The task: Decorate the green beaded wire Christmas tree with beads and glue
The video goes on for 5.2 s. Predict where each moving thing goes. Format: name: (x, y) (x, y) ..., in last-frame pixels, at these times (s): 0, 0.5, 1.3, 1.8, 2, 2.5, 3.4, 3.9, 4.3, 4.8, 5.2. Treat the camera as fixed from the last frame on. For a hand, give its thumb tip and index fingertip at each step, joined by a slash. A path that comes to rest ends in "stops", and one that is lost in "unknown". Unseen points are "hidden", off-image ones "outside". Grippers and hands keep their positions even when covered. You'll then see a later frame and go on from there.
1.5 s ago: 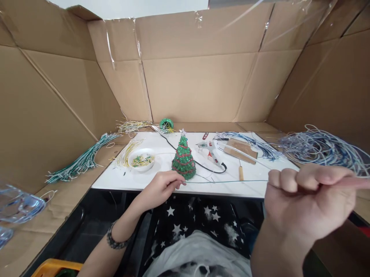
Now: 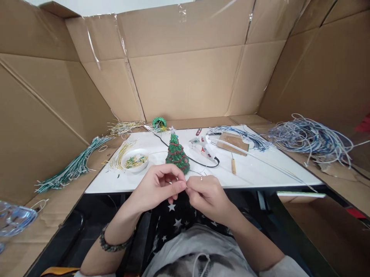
green and white wire pair: (188, 193) (188, 188) (191, 191) (190, 191) (190, 194) (189, 194) (186, 188) (179, 182) (187, 204) (187, 219) (174, 203)
left hand: (190, 184)/(183, 185) (183, 186)/(191, 186) (187, 195)/(194, 191) (188, 192)/(194, 192) (186, 194)/(192, 196) (185, 195)/(189, 200) (182, 189)/(186, 187) (164, 176)/(168, 177) (147, 242)/(132, 175) (172, 169)/(180, 163) (168, 159)/(172, 157)
right hand: (191, 189)/(200, 201) (193, 180)/(198, 197) (190, 185)/(190, 193) (193, 187)/(191, 191) (192, 190)/(191, 196) (191, 193)/(190, 201) (192, 189)/(185, 193) (189, 191)/(188, 193) (198, 184)/(191, 186) (184, 180)/(170, 178) (172, 173)/(157, 174)

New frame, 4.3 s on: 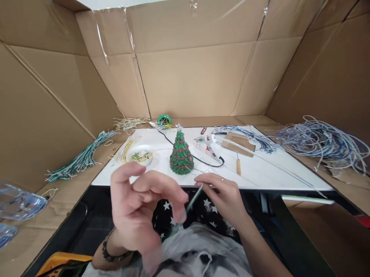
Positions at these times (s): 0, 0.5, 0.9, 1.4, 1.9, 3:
green and white wire pair: (193, 200) (192, 215) (179, 198) (167, 176) (162, 181) (170, 177)
left hand: (156, 233)/(142, 168) (177, 165)/(186, 160) (174, 155)/(178, 154) (175, 141)/(176, 140) (176, 146)/(176, 144) (180, 143)/(177, 143)
right hand: (203, 181)/(195, 183) (189, 176)/(177, 174) (177, 170)/(163, 169) (174, 158)/(183, 138) (182, 144)/(178, 144) (183, 145)/(182, 147)

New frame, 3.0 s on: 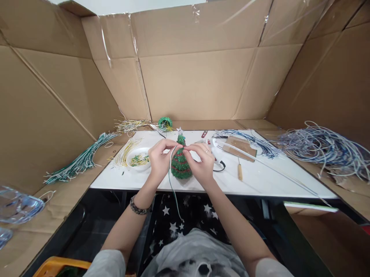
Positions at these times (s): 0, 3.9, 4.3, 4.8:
green and white wire pair: (171, 182) (166, 170) (169, 170) (173, 169)

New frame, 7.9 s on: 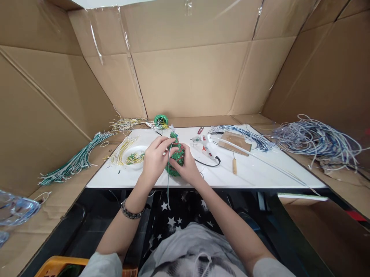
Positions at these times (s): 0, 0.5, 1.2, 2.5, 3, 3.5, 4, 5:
green and white wire pair: (168, 175) (169, 175) (158, 166) (174, 157) (174, 150) (166, 152) (169, 144) (168, 138)
left hand: (175, 146)/(176, 142) (175, 143)/(175, 146) (174, 144)/(174, 143) (170, 154)/(176, 150) (173, 162)/(178, 160) (164, 149)/(171, 146) (166, 145)/(167, 141) (165, 139)/(170, 136)

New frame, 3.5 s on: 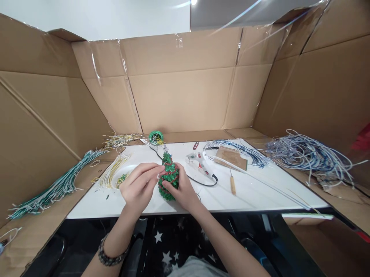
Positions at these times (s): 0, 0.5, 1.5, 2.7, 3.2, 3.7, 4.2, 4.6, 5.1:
green beaded Christmas tree: (169, 176) (169, 176) (169, 176) (173, 174) (176, 177) (183, 163) (190, 158) (191, 158) (192, 156)
green and white wire pair: (160, 175) (163, 167) (163, 159) (157, 160) (176, 239) (173, 209) (180, 179) (183, 177) (171, 177)
left hand: (157, 172)/(165, 170) (159, 168)/(161, 165) (160, 160)/(164, 156) (150, 159)/(153, 154) (162, 167)/(167, 154) (154, 176)/(158, 179) (174, 188)/(177, 183) (178, 186)/(177, 183) (167, 181)/(172, 181)
right hand: (164, 181)/(171, 165) (164, 181)/(171, 164) (164, 182)/(172, 165) (165, 183)/(178, 158) (165, 185)/(179, 159) (185, 158)/(189, 150) (202, 143)/(184, 147) (206, 142)/(185, 147) (198, 146)/(199, 143)

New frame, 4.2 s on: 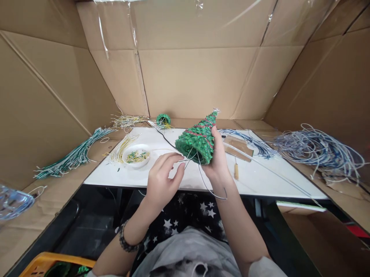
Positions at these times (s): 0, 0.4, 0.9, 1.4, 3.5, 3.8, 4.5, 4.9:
green beaded Christmas tree: (199, 139) (201, 139) (203, 137) (197, 139) (183, 160) (184, 158) (182, 160) (183, 161)
green and white wire pair: (188, 158) (189, 157) (180, 155) (177, 173) hidden hidden hidden hidden
left hand: (182, 165)/(185, 161) (184, 166)/(183, 162) (175, 159)/(179, 159) (180, 159)/(179, 167) unknown
right hand: (215, 124)/(195, 129) (219, 123)/(196, 129) (211, 127)/(209, 126) (202, 133)/(206, 128) (211, 144)/(206, 144) (215, 140)/(210, 143) (212, 139)/(208, 140) (215, 139)/(210, 142)

